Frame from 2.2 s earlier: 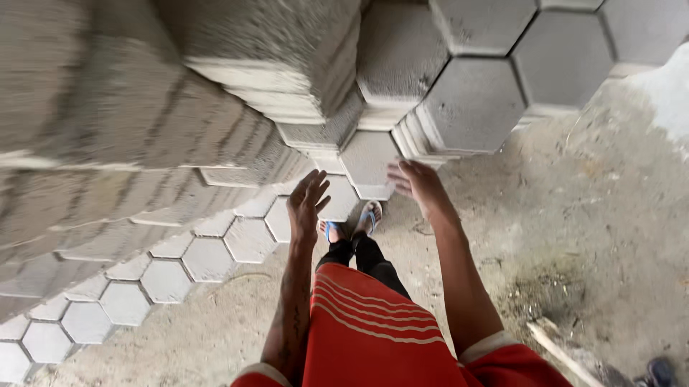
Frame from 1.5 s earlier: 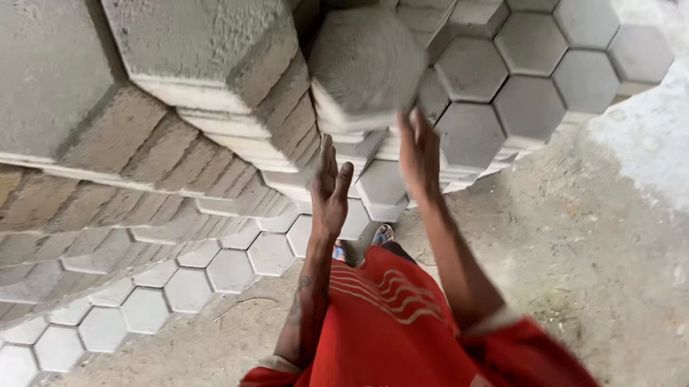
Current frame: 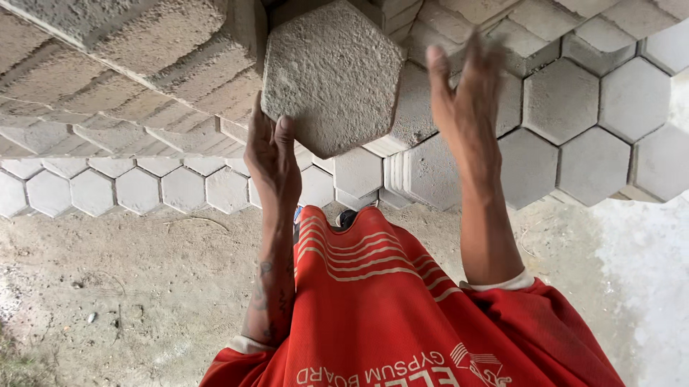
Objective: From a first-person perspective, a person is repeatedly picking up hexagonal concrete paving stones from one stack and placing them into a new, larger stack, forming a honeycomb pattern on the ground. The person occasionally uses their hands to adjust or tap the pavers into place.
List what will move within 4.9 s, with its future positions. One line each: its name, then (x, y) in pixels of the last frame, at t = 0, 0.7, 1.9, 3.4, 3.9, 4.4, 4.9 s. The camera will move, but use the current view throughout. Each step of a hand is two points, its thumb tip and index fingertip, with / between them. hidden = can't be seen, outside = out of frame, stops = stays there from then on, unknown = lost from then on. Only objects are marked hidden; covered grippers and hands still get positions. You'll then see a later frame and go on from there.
rough gray hexagonal paver: (332, 78) (336, 92) (346, 205) (367, 167) (362, 174) stops
gray hexagonal paver: hidden (326, 5) (326, 5) (326, 5) (326, 5) (303, 62) (295, 110)
left hand: (284, 116)/(259, 86) (283, 124)/(261, 94) (307, 207)/(302, 180) (346, 173)/(347, 172) (324, 191)/(318, 177) (267, 194)/(274, 180) (291, 151)/(272, 120)
right hand: (422, 54)/(462, 19) (384, 80)/(392, 93) (375, 229)/(388, 217) (380, 188)/(374, 189) (365, 197)/(374, 200) (366, 76)/(378, 71) (355, 170)/(357, 159)

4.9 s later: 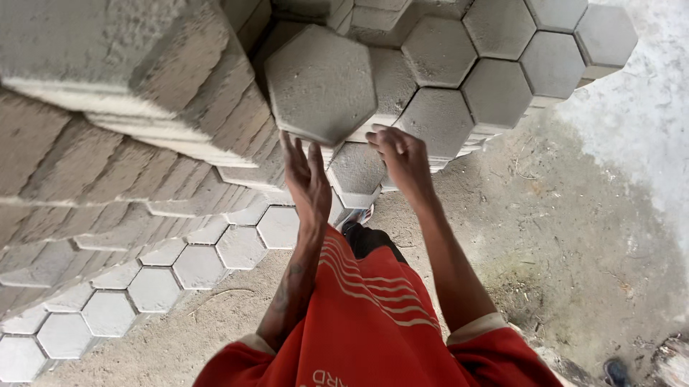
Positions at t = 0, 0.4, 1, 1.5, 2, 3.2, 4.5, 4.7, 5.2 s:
gray hexagonal paver: (321, 84) (313, 90) (317, 114) (317, 109) (316, 107) (361, 206) (359, 174) (358, 169) (359, 160)
left hand: (317, 141)/(282, 127) (322, 119)/(286, 123) (300, 105)/(289, 107) (315, 131)/(302, 130) (310, 126)/(286, 124) (345, 196)/(331, 188) (356, 166)/(354, 168) (350, 170)/(348, 171) (323, 196)/(326, 189)
right hand: (379, 133)/(372, 127) (361, 33)/(362, 41) (382, 56)/(386, 79) (379, 50)/(361, 16) (367, 73)/(387, 56) (391, 197)/(403, 192) (389, 167)/(389, 171) (389, 167)/(391, 171) (378, 125)/(387, 120)

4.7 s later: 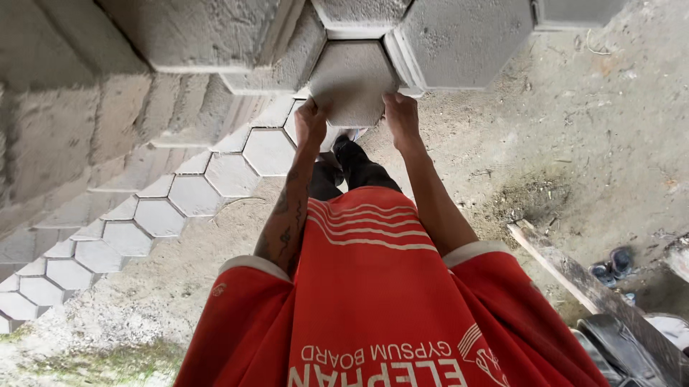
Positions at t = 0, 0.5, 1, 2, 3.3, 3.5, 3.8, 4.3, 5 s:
gray hexagonal paver: (194, 24) (194, 24) (224, 38) (239, 35) (360, 154) (356, 138) (359, 114) (360, 88) (344, 118)
left hand: (330, 105)/(330, 105) (292, 155)/(297, 140) (227, 218)/(224, 179) (223, 122)/(185, 103) (321, 170)/(298, 150) (322, 146)/(304, 129) (328, 125)/(310, 104) (326, 118)/(330, 113) (293, 114)/(296, 104)
right hand: (385, 98)/(392, 97) (336, 83)/(360, 56) (259, 115)/(282, 84) (244, 3)/outside (390, 158)/(407, 136) (386, 144)/(402, 126) (390, 127)/(405, 107) (395, 111)/(391, 109) (354, 106)/(379, 85)

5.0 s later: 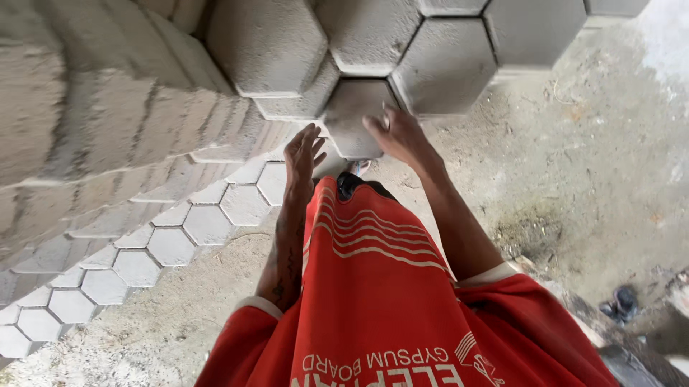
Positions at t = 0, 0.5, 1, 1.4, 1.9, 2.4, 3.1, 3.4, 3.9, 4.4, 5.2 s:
gray hexagonal paver: (267, 45) (274, 61) (285, 83) (303, 101) (371, 140) (370, 128) (372, 115) (372, 118) (342, 163) stops
left hand: (313, 131)/(314, 126) (255, 137)/(252, 120) (282, 147)/(269, 130) (287, 143)/(264, 130) (338, 149)/(328, 131) (340, 148)/(340, 152) (338, 139)/(329, 125) (337, 142)/(326, 126) (220, 209)/(226, 182) outside outside
right hand: (364, 120)/(382, 108) (308, 66)/(319, 76) (324, 31)/outside (327, 80)/(339, 49) (386, 145)/(415, 128) (392, 152)/(405, 139) (405, 140)/(399, 149) (408, 144)/(408, 137) (326, 160)/(355, 127) outside outside

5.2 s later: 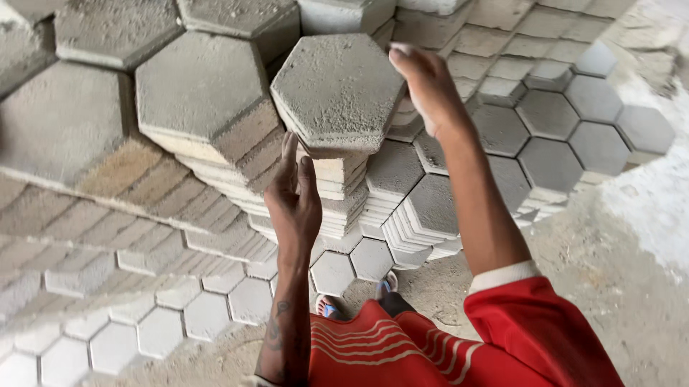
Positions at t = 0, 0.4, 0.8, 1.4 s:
pitted gray hexagonal paver: (337, 88) (330, 91) (342, 104) (345, 122)
left hand: (306, 160)/(292, 136) (332, 145)/(297, 127) (357, 124)/(331, 107) (363, 145)/(321, 121)
right hand: (391, 53)/(390, 43) (382, 39)/(397, 57) (431, 77)/(427, 78) (425, 114)/(425, 84)

